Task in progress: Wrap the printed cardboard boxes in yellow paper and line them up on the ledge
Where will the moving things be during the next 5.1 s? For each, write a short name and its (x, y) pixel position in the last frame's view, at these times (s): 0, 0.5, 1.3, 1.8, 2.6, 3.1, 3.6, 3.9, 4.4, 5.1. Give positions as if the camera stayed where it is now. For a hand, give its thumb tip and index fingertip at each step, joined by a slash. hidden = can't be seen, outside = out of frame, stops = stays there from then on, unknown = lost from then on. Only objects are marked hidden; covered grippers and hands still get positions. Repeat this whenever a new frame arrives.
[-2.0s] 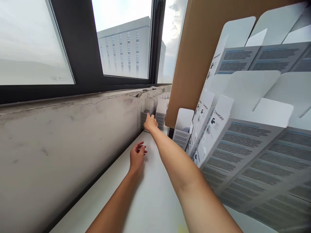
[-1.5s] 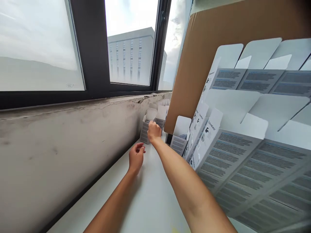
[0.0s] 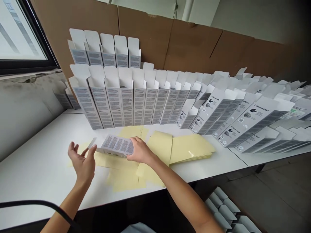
yellow paper sheet: (156, 155) (156, 155) (159, 157) (163, 148) (163, 154) (163, 158) (164, 157) (168, 158) stops
left hand: (97, 143)/(75, 140) (130, 138)/(123, 129) (159, 152)/(157, 144) (156, 140)/(149, 133) (152, 140)/(149, 137) (152, 141)/(149, 139) (166, 132)/(167, 130) (168, 132)/(169, 133) (167, 131)/(168, 134) (165, 131)/(167, 135)
right hand: (128, 157)/(128, 142) (129, 157)/(130, 136) (176, 135)/(179, 132) (172, 127)/(173, 123) (169, 133)/(167, 131) (170, 133)/(170, 137) (169, 131)/(168, 135) (169, 132)/(168, 136) stops

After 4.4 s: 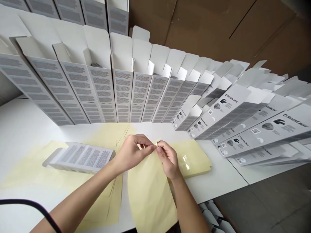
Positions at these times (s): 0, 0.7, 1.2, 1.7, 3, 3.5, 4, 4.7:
left hand: (156, 146)/(157, 151) (153, 145)/(156, 151) (149, 148)/(150, 155) stops
right hand: (159, 147)/(158, 154) (158, 147)/(158, 154) (153, 152)/(153, 158) stops

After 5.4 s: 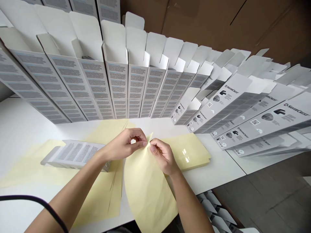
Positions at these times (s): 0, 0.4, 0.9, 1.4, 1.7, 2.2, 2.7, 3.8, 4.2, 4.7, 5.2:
small printed cardboard box: (78, 155) (78, 155) (78, 155) (78, 155) (78, 155) (80, 155) (79, 157) (76, 158) (75, 159) (76, 158) (73, 160)
yellow paper sheet: (149, 188) (158, 172) stops
left hand: (147, 143)/(146, 146) (139, 126)/(137, 130) (135, 146)/(143, 146) (119, 179)/(127, 177) (108, 172)/(108, 175) (98, 173)/(98, 153) (98, 173)/(96, 159) stops
right hand: (151, 146)/(152, 153) (169, 133)/(166, 136) (158, 142)/(158, 147) (138, 165)/(142, 173) (132, 168)/(137, 173) (113, 172)/(117, 178) (100, 169)/(104, 175) (97, 172)/(101, 174) (96, 171)/(102, 173) (94, 169)/(107, 157) (93, 165)/(102, 161)

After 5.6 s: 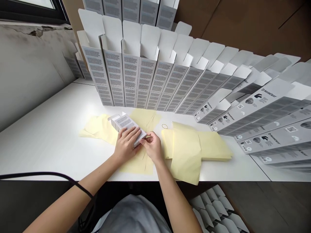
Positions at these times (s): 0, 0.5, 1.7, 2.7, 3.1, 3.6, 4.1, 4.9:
small printed cardboard box: (128, 128) (128, 128) (195, 107) (202, 109) stops
left hand: (141, 141)/(142, 131) (140, 144)/(143, 132) (196, 118)/(193, 102) (200, 119)/(197, 111) (164, 115)/(165, 112) (96, 108)/(100, 109) (67, 95)/(71, 96) (71, 93)/(73, 93)
right hand: (139, 139)/(144, 136) (143, 134)/(142, 134) (190, 119)/(203, 113) (198, 119)/(199, 116) (193, 115)/(191, 114) (106, 112)/(104, 113) (73, 96)/(69, 95) unknown

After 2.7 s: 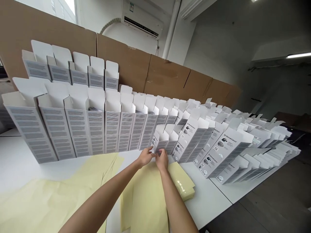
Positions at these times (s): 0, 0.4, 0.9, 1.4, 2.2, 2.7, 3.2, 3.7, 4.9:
small printed cardboard box: hidden (18, 115) (18, 115) (18, 115) (15, 115) (13, 115) outside outside (85, 188)
yellow paper sheet: (148, 197) (148, 197) (148, 197) (148, 197) (148, 197) (148, 197) (148, 197) (148, 197) (145, 210)
left hand: (156, 155)/(154, 146) (117, 162)/(120, 157) (6, 181)/(17, 178) outside outside outside outside outside (99, 196)/(99, 186)
right hand: (158, 154)/(158, 151) (150, 152)/(149, 151) (27, 181)/(23, 183) outside unknown

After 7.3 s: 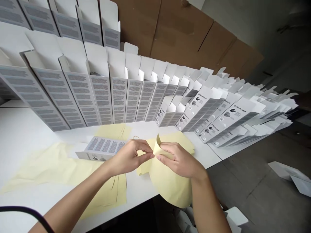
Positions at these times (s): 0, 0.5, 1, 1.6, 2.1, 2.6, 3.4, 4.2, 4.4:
yellow paper sheet: (170, 175) (166, 171) (166, 170) (165, 170) (163, 167) (161, 168) (165, 158) stops
left hand: (154, 155)/(155, 160) (149, 153)/(151, 157) (147, 153)/(148, 158) (145, 154)/(149, 158) (147, 154)/(146, 156) (142, 150)/(144, 154) (131, 135)/(134, 137) (137, 141)/(140, 143) (130, 139)/(132, 137)
right hand: (158, 155)/(172, 156) (155, 153)/(166, 153) (153, 152)/(164, 153) (152, 153)/(163, 152) (151, 152)/(162, 153) (152, 151)/(161, 150) (154, 134)/(154, 130) (146, 136)/(149, 140) (149, 136)/(151, 139)

